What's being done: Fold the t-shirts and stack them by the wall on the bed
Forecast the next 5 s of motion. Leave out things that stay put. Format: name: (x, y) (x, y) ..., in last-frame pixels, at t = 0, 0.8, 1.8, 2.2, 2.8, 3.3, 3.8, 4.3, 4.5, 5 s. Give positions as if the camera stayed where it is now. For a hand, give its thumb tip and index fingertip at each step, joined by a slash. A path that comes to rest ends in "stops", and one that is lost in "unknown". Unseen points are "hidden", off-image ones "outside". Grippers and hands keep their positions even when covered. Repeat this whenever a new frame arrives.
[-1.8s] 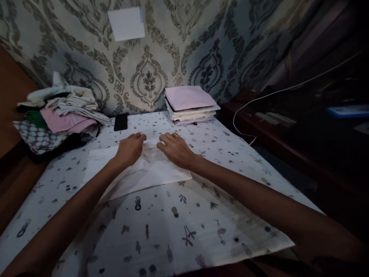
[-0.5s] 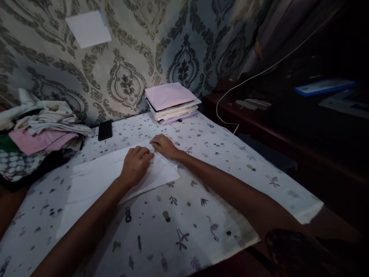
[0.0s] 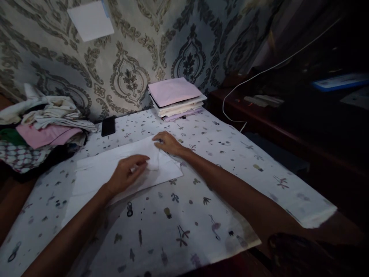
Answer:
plain white t-shirt: (122, 172) (125, 173) (128, 173) (128, 174) (127, 173) (130, 170) (125, 172) stops
left hand: (144, 162)/(147, 159) (119, 170)/(126, 165) (103, 165)/(101, 156) (102, 164)/(100, 156) (102, 165)/(101, 156) (102, 166)/(97, 158) (76, 169)/(80, 165) (80, 167)/(82, 163) (76, 167)/(80, 166) (88, 167)/(90, 165)
right hand: (156, 143)/(152, 141) (131, 162)/(131, 151) (152, 137)/(147, 134) (160, 135)/(154, 135) (161, 130)/(155, 128) (148, 148)/(150, 138) (140, 154)/(140, 150) (125, 155)/(124, 158) stops

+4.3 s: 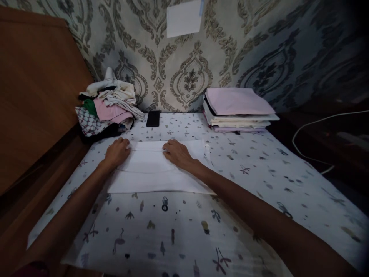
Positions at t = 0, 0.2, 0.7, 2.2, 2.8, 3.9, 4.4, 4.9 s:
left hand: (127, 147)/(128, 144) (125, 146)/(126, 146) (133, 149)/(134, 148) (137, 146)/(138, 140) (129, 144)/(129, 141) (124, 143)/(122, 145) unknown
right hand: (167, 151)/(165, 153) (169, 150)/(165, 152) (168, 149)/(166, 152) (166, 147)/(164, 147) (163, 152)/(166, 143) (121, 181)/(123, 179) (121, 181)/(122, 179) (114, 190)/(118, 181)

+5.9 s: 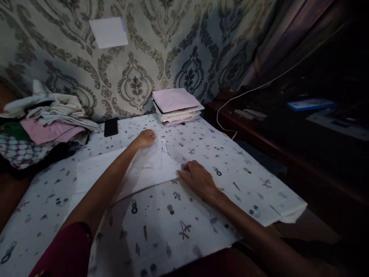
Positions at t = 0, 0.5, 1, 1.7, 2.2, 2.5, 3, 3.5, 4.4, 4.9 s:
plain white t-shirt: (127, 171) (131, 170) (111, 177) (110, 181) (114, 179) (113, 176) (122, 172) (109, 175) (102, 180) (102, 181)
left hand: (152, 139)/(154, 137) (151, 135)/(154, 133) (114, 148)/(112, 146) (129, 154)/(133, 148) (139, 143)/(140, 136) (133, 143)/(137, 142) (131, 142)/(131, 138) (112, 142)/(114, 137) (91, 160)/(90, 157) (118, 155)/(121, 147)
right hand: (181, 171)/(184, 172) (175, 166)/(178, 167) (130, 192)/(121, 191) (121, 192)/(116, 187) (118, 214)/(119, 185) (141, 178)/(145, 178) (148, 168)/(154, 172) (124, 187)/(125, 177) (82, 217)/(86, 215) (89, 230)/(90, 197)

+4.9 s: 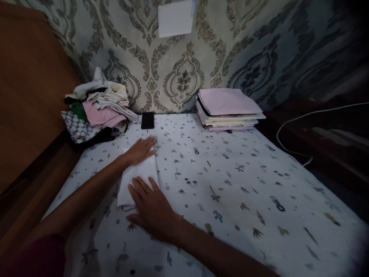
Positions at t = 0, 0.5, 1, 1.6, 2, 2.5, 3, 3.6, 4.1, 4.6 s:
plain white t-shirt: (137, 173) (140, 170) (140, 171) (144, 178) (143, 180) (143, 179) (137, 180) (136, 178) (158, 176) (216, 134)
left hand: (154, 151)/(157, 142) (150, 146)/(149, 145) (151, 144)/(150, 145) (157, 200)/(157, 188) (156, 202)/(155, 199) (155, 201)/(154, 200) (152, 162)/(155, 152) (142, 152)/(140, 151) (140, 167)/(141, 158) unknown
right hand: (125, 219)/(128, 187) (135, 204)/(131, 191) (136, 205)/(131, 191) (174, 191)/(170, 189) (162, 199)/(160, 202) (163, 199)/(161, 200) (136, 226)/(139, 191) (150, 193)/(157, 195) (179, 172)/(179, 171) (239, 132)/(235, 132)

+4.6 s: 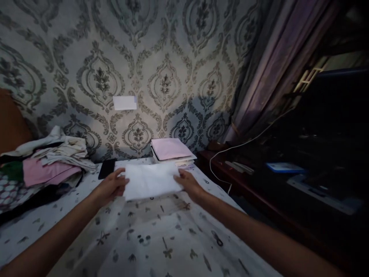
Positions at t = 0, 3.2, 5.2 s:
plain white t-shirt: (152, 180) (166, 145) (166, 145)
white printed t-shirt with black sleeves: (42, 142) (119, 241) hidden
right hand: (170, 176)/(171, 175) (136, 215)/(129, 217) unknown

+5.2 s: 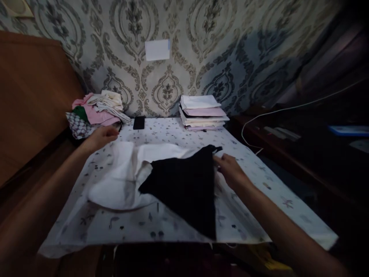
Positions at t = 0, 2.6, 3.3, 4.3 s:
white printed t-shirt with black sleeves: hidden (164, 182) (157, 181) (145, 177)

